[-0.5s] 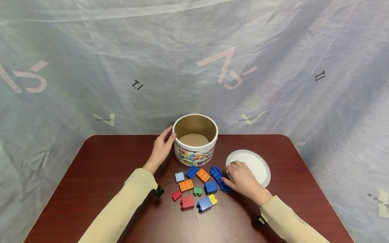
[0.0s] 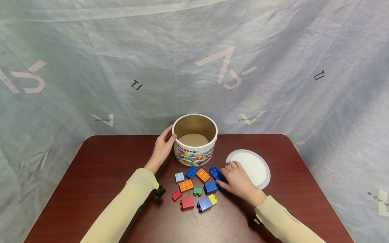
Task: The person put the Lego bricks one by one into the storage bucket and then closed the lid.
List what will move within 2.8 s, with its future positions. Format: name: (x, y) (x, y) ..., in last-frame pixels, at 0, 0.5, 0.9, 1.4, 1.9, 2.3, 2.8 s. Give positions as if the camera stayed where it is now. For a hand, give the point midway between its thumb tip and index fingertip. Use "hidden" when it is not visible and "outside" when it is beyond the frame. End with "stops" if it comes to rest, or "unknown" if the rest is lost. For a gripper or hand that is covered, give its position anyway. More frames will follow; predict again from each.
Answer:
long blue Lego chassis piece: (219, 178) (219, 179) (220, 174) (225, 165) (227, 148) (223, 137) (211, 126)
right hand: (219, 178) (220, 179) (223, 177) (228, 168) (231, 152) (227, 141) (214, 129)

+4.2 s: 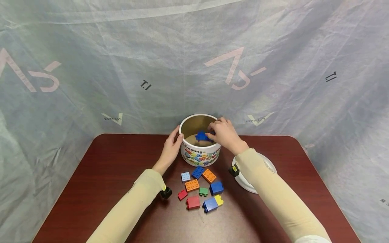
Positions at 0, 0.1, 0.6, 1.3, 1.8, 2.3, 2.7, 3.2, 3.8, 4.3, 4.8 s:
long blue Lego chassis piece: (204, 137) (199, 143) stops
right hand: (208, 133) (208, 133) (211, 133) (226, 143) (227, 162) (225, 178) (222, 185) (220, 187) (220, 187) (222, 186) (222, 180)

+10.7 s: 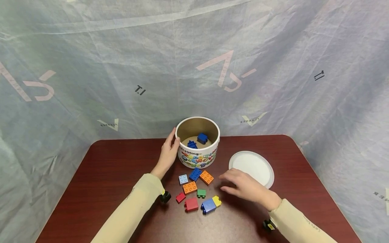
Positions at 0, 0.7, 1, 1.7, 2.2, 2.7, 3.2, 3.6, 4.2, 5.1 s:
yellow Lego brick: (217, 200) (217, 200) (217, 200) (217, 200) (217, 200) (218, 198) (219, 187) (219, 178) (218, 163) (215, 139)
right hand: (221, 185) (218, 199) (217, 200) (217, 202) (217, 201) (219, 198) (220, 188) (220, 180) (219, 165) (217, 140)

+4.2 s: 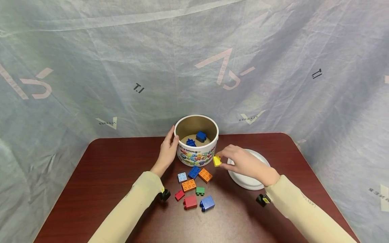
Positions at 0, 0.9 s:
yellow Lego brick: (217, 161) (214, 137)
right hand: (218, 163) (216, 138)

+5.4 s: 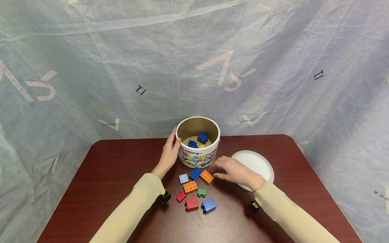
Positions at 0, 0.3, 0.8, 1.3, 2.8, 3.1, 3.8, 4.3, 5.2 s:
orange Lego brick: (207, 177) (206, 177) (206, 177) (207, 177) (212, 175) (212, 173) (212, 163) (211, 153) (209, 138)
right hand: (212, 172) (208, 175) (206, 177) (207, 178) (213, 175) (212, 173) (214, 163) (213, 154) (211, 140)

